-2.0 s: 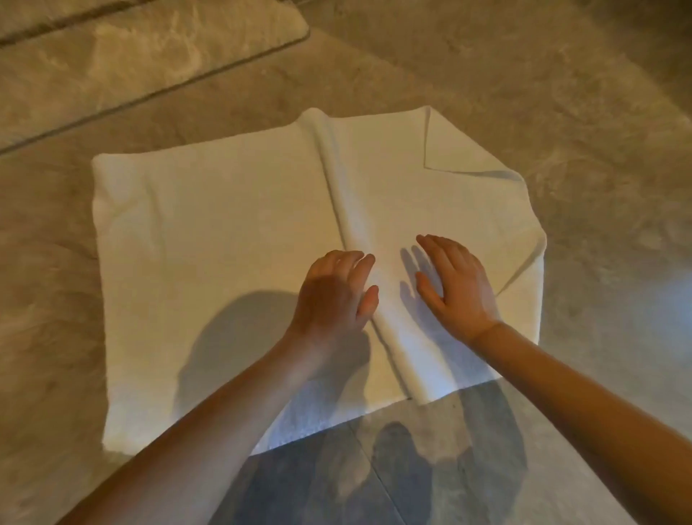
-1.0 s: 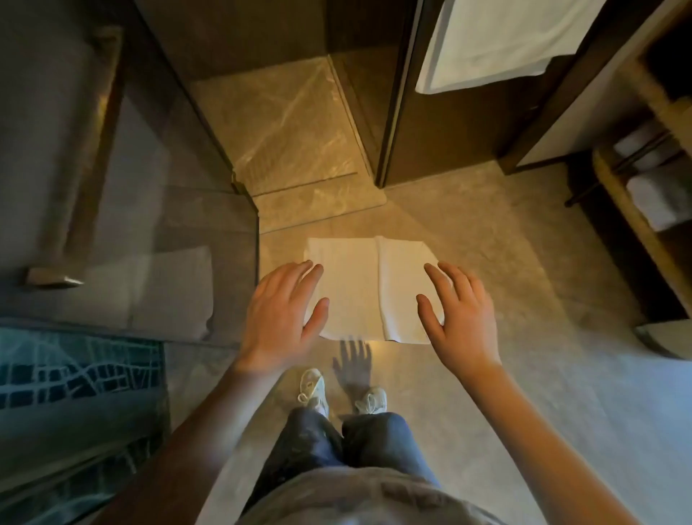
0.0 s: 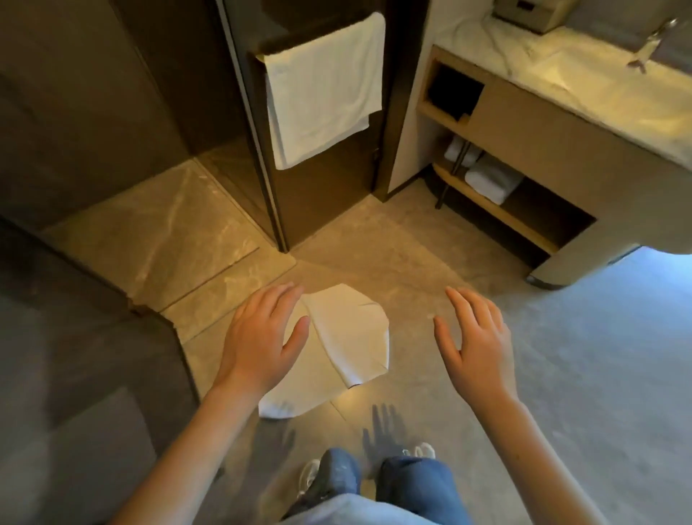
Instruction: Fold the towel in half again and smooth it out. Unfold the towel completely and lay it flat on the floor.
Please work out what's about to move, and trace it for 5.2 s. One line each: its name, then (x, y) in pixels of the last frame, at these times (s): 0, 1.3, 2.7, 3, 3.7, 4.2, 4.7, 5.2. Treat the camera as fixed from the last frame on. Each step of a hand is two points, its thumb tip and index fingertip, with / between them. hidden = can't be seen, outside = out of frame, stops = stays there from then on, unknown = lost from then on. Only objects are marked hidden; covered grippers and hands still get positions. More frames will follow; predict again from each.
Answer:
white bath mat towel: (319, 349) (319, 349) (319, 349) (319, 349) (319, 349) (321, 343) (304, 344) (289, 353)
left hand: (305, 316)/(298, 293) (499, 138)/(477, 139) (432, 179)/(420, 204) (392, 209)/(380, 230) (335, 315)/(325, 325) (337, 333)/(327, 338) (321, 333)/(311, 339) (306, 337)/(295, 346)
right hand: (439, 315)/(449, 291) (562, 115)/(549, 108) (370, 144)/(351, 151) (341, 172)/(324, 180) (316, 300)/(306, 307) (332, 318)/(323, 328) (312, 321)/(304, 330) (294, 326)/(287, 337)

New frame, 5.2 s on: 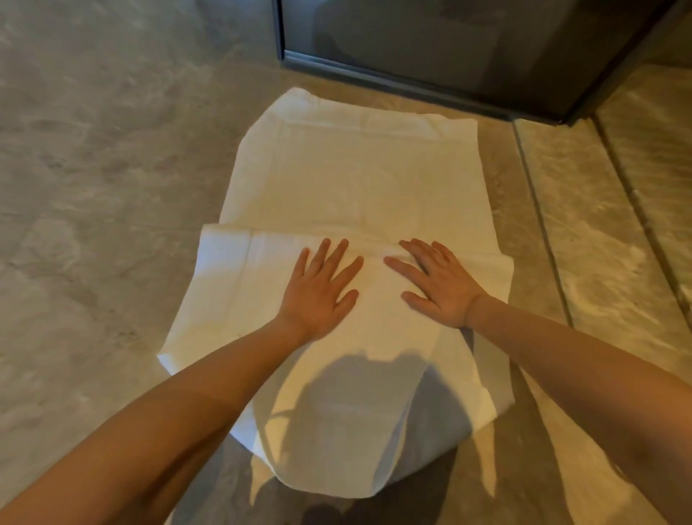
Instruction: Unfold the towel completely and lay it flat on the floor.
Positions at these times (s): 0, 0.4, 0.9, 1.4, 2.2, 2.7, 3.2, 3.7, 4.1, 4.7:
white bath mat towel: (353, 244) (357, 255) (355, 262) (357, 263) (357, 280) (360, 277) (364, 286) (361, 295) (345, 308) (330, 321)
left hand: (353, 290)/(356, 259) (330, 369)/(344, 332) (355, 404)/(364, 357) (423, 481)/(441, 454) (416, 445)/(429, 405) (332, 407)/(348, 368) (217, 417)/(226, 388) (221, 414)/(224, 397) (185, 440)/(183, 445) (164, 460)/(162, 478)
right hand: (403, 291)/(391, 258) (405, 359)/(386, 327) (442, 416)/(432, 372) (506, 437)/(502, 441) (479, 454)/(471, 415) (367, 408)/(363, 362) (290, 430)/(275, 380) (267, 457)/(264, 415) (224, 515)/(220, 513) (198, 519)/(198, 504)

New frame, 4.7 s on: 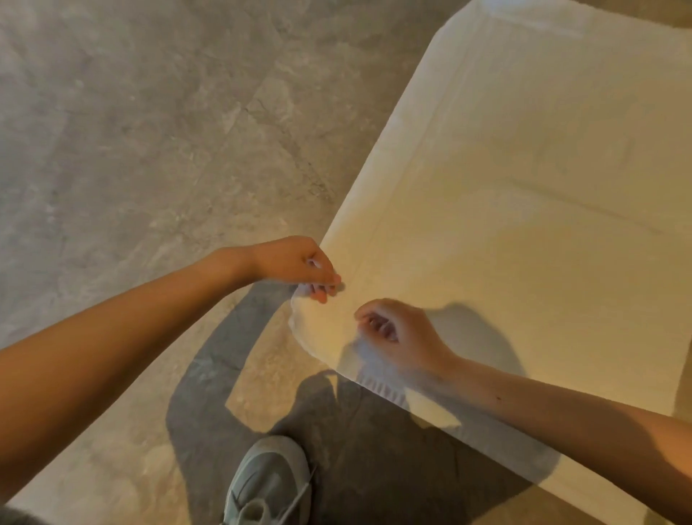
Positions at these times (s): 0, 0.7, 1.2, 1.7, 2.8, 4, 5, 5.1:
white bath mat towel: (530, 206) (531, 216) (523, 213) (517, 217) (545, 179) stops
left hand: (339, 281)/(333, 293) (426, 312)/(441, 273) (412, 270)/(414, 230) (439, 257)/(443, 219) (468, 336)/(475, 296) (455, 369)/(467, 321) (362, 330)/(361, 281) (377, 335)/(381, 289)
right hand: (358, 329)/(356, 321) (483, 323)/(496, 283) (550, 333)/(584, 303) (574, 315)/(609, 280) (503, 335)/(535, 301) (487, 377)/(531, 339) (591, 451)/(636, 421) (573, 433)/(611, 397)

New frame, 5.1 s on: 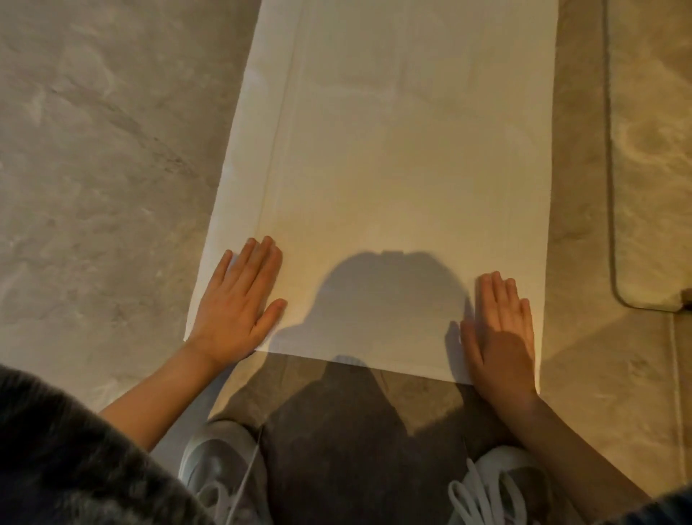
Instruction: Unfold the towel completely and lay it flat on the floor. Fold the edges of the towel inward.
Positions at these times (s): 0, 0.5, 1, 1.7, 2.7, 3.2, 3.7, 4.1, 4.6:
left hand: (281, 295)/(273, 249) (298, 268)/(294, 243) unknown
right hand: (464, 317)/(486, 277) (461, 279)/(463, 257) unknown

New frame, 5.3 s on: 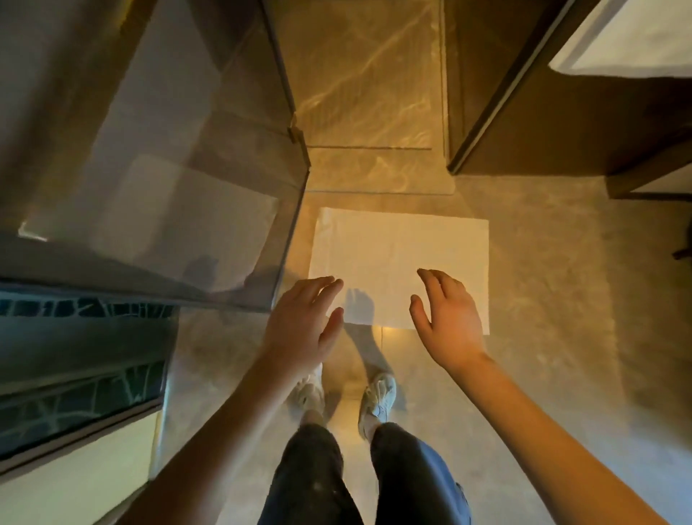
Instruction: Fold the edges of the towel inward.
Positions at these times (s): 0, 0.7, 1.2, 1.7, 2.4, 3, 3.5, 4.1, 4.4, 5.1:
left hand: (339, 308)/(337, 283) (370, 269)/(373, 255) (381, 267)/(384, 255) (397, 254)/(400, 242) (369, 236)/(369, 223) (338, 227)/(335, 214) (344, 230)/(344, 215) (349, 233)/(346, 220) (351, 250)/(349, 238) (373, 264)/(375, 253)
right hand: (417, 299)/(424, 274) (394, 270)/(398, 260) (395, 264)/(400, 252) (394, 264)/(400, 252) (387, 244)/(392, 232) (373, 233)/(376, 221) (373, 234)/(375, 221) (373, 233)/(375, 221) (373, 233)/(375, 221) (384, 254)/(386, 242)

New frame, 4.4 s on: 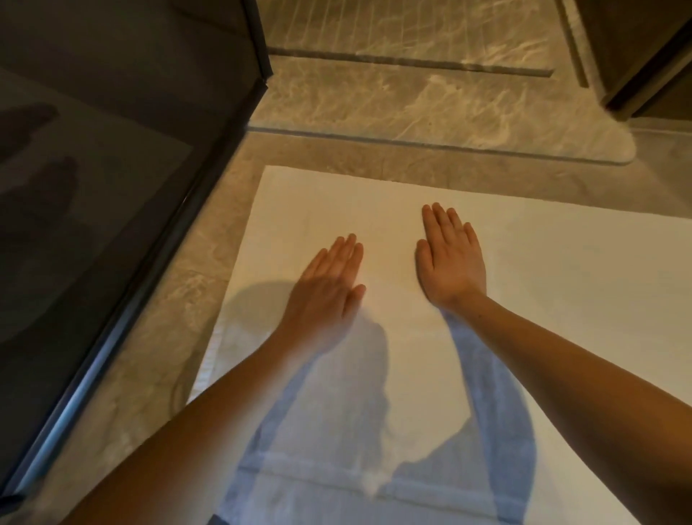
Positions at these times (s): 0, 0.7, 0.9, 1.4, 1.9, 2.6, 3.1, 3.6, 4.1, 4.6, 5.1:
white bath mat towel: (481, 330) (498, 364) (497, 357) (514, 375) (489, 383) (451, 402) (369, 429) (365, 449) (414, 423) (469, 387) (483, 386)
left hand: (358, 284)/(353, 249) (428, 335)/(435, 298) (429, 335)/(432, 298) (256, 334)/(238, 293) (347, 414)/(333, 366) (167, 447)/(143, 413) (177, 487)/(162, 445) (207, 469)/(190, 427) (205, 485)/(175, 441) (475, 418)/(468, 364) (387, 413)/(375, 363)
right hand: (425, 240)/(430, 208) (464, 305)/(466, 267) (456, 313)/(458, 275) (456, 314)/(460, 274) (388, 395)/(388, 347) (357, 401)/(359, 348) (245, 456)/(237, 398) (259, 444)/(248, 394) (306, 419)/(301, 366) (508, 380)/(507, 335) (515, 407)/(513, 360)

